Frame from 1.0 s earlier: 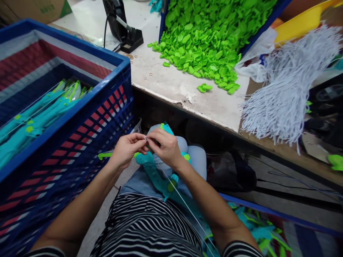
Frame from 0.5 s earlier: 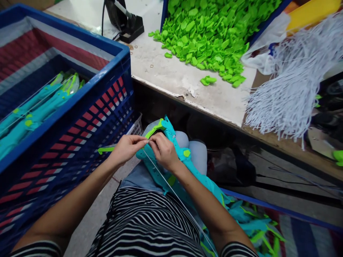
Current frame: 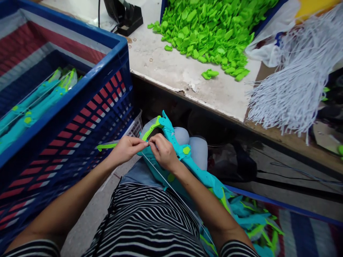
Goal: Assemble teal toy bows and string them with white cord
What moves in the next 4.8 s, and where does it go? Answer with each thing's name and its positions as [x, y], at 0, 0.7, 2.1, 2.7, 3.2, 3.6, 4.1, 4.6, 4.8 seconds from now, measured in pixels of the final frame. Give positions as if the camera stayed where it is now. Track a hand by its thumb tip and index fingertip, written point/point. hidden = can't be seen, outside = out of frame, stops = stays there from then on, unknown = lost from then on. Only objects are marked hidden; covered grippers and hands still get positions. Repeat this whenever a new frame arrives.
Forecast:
teal toy bow with green tips: [185, 151] [193, 156] [198, 156] [196, 162] stops
teal toy bow with green tips: [170, 178] [170, 178] [170, 178] [170, 178] [170, 183] [172, 182] [178, 204] [178, 204] [174, 207]
white cord: [174, 191] [137, 139] stops
white cord: hidden hidden hidden hidden [122, 192] [135, 188] [129, 202] [131, 198] [135, 197]
left hand: [149, 144]/[148, 149] [156, 138]/[155, 134] [147, 105]/[152, 120] [131, 184]/[133, 181] [133, 178]/[130, 191] [133, 188]/[139, 186] [107, 148]/[109, 148] [108, 146]/[111, 146] [114, 145]/[112, 136]
right hand: [150, 141]/[148, 145] [166, 136]/[174, 122] [181, 115]/[180, 128] [182, 124]/[180, 123] [129, 150]/[126, 143] [123, 147]/[119, 136] [127, 158]/[123, 144] [126, 159]/[123, 144] [125, 160]/[122, 145]

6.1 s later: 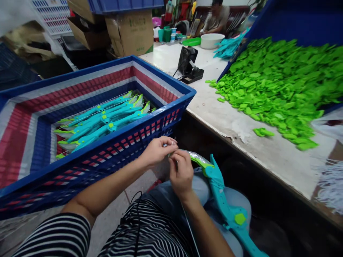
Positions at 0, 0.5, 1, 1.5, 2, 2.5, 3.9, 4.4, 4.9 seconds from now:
teal toy bow with green tips: [237, 218] [237, 218] [237, 218] [237, 218] [237, 218] [237, 218] [233, 214] [232, 224] hidden
teal toy bow with green tips: [191, 227] [190, 219] [199, 237] [200, 255] [195, 255] outside [209, 208] [212, 220] hidden
white cord: [180, 164] [180, 164] [180, 164] [180, 164] [180, 164] [180, 164] [251, 208] [267, 227] hidden
white cord: [189, 225] [194, 230] [200, 236] [179, 223] [170, 220] [170, 223] [246, 212] [263, 231] hidden
left hand: [176, 146]/[176, 149] [179, 150]/[174, 151] [177, 151]/[174, 152] [173, 161]/[169, 165] [161, 166]/[162, 171] [163, 168]/[163, 169] [205, 192]/[215, 182] [211, 203]/[218, 198] unknown
right hand: [171, 158]/[167, 157] [180, 151]/[175, 151] [178, 153]/[172, 151] [174, 159]/[172, 164] [166, 167]/[164, 169] [169, 168]/[165, 169] [251, 224]/[252, 213] outside/[244, 241] [241, 181]/[248, 164]

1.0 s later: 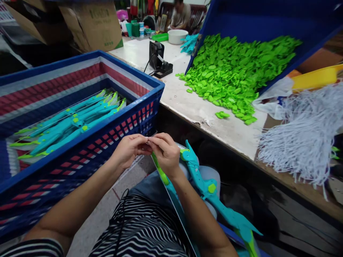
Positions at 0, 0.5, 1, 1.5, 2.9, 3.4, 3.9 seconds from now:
teal toy bow with green tips: [180, 211] [182, 224] [180, 227] [181, 232] [200, 188] [202, 197] hidden
white cord: [158, 153] [158, 153] [158, 153] [158, 153] [218, 176] [231, 187] hidden
white cord: [174, 207] [159, 202] [153, 203] [153, 206] [216, 181] [229, 192] hidden
left hand: [150, 140]/[148, 142] [148, 150]/[147, 155] [140, 158]/[143, 162] [141, 159]/[143, 160] [184, 173]/[192, 162] [190, 181]/[195, 175] unknown
right hand: [151, 142]/[146, 141] [150, 149]/[149, 153] [145, 157]/[143, 160] [148, 158]/[145, 160] [219, 188]/[220, 180] [220, 220]/[217, 203] [199, 153]/[201, 138]

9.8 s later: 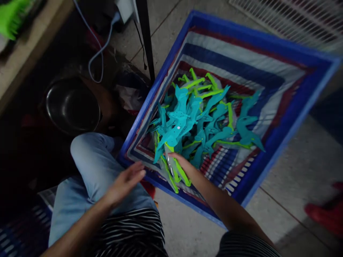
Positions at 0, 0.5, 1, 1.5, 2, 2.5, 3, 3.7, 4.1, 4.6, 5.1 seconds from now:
teal toy bow with green tips: [177, 121] [206, 135] outside [27, 253] [57, 200] [31, 203] [42, 180] [53, 195] [46, 186] [44, 186] [32, 195]
teal toy bow with green tips: [181, 125] [223, 130] hidden outside outside outside outside stops
small green plastic cap: hidden hidden outside outside outside outside outside outside outside outside [30, 192]
left hand: [141, 171]/[140, 164] [215, 202]/[198, 178] outside outside outside outside [42, 188]/[39, 173] [62, 203]/[51, 190] [57, 197]/[44, 181] [33, 190]/[44, 170] [15, 179]/[37, 179]
right hand: [167, 154]/[165, 156] [198, 169]/[193, 173] unknown

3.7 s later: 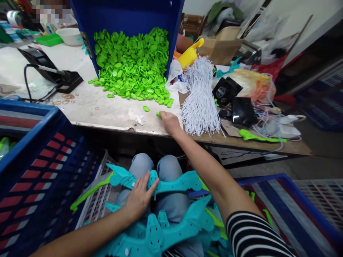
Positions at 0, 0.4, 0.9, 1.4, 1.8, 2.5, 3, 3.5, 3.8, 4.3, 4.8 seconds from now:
teal toy bow with green tips: [153, 181] [158, 173] [159, 172] [159, 173] [160, 175] [161, 173] [162, 171] [162, 174] [161, 176] [161, 176] [160, 179]
small green plastic cap: [162, 114] [166, 120] [170, 126] [161, 171] [159, 176] [161, 170] hidden hidden hidden hidden hidden
small green plastic cap: hidden hidden hidden hidden hidden [170, 104] [170, 102] [169, 111] [171, 120] [164, 150] [160, 180]
left hand: [146, 190]/[158, 178] [151, 184]/[163, 170] [161, 171]/[162, 160] [163, 156]/[163, 165] [166, 170]/[164, 169] [162, 183]/[165, 171] [161, 175]/[159, 172] [165, 174]/[160, 170] [165, 173]/[163, 165] [163, 163]/[159, 170] [164, 170]/[161, 171]
right hand: [162, 116]/[160, 116] [165, 121]/[163, 119] [169, 129]/[167, 128] [160, 178]/[157, 174] [158, 179]/[157, 175] [171, 118]/[168, 115] [173, 102]/[169, 101] [171, 115]/[166, 114] [170, 122]/[167, 119] [165, 152]/[162, 149] [160, 182]/[158, 177]

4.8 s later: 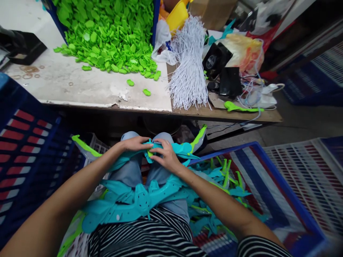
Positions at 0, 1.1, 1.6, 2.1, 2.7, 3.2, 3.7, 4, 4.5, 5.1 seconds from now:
teal toy bow with green tips: [150, 152] [144, 152] [145, 148] [152, 149] [155, 152] [161, 152] [158, 151] [155, 150] [152, 149] [147, 147]
small green plastic cap: [150, 153] [144, 151] [144, 147] [151, 146] [155, 150] [161, 152] [158, 150] [155, 149] [152, 148] [147, 145]
white cord: hidden hidden hidden [204, 105] [218, 131] [214, 141] [206, 138] [202, 138] [212, 140] [155, 158]
left hand: [153, 144]/[151, 146] [135, 156]/[153, 152] [140, 154]/[152, 144] [167, 161]/[171, 153] [231, 163]/[223, 162] [205, 174]/[199, 174] [212, 172]/[211, 173] [212, 174]/[214, 175] [205, 168]/[202, 170] [105, 140]/[97, 139]
right hand: [150, 156]/[149, 151] [188, 124]/[184, 123] [197, 106]/[195, 106] [204, 110]/[201, 108] [213, 168]/[207, 167] [228, 174]/[220, 170] [225, 168]/[221, 172] [219, 168]/[216, 171] [214, 172]/[215, 162] [202, 154]/[201, 146]

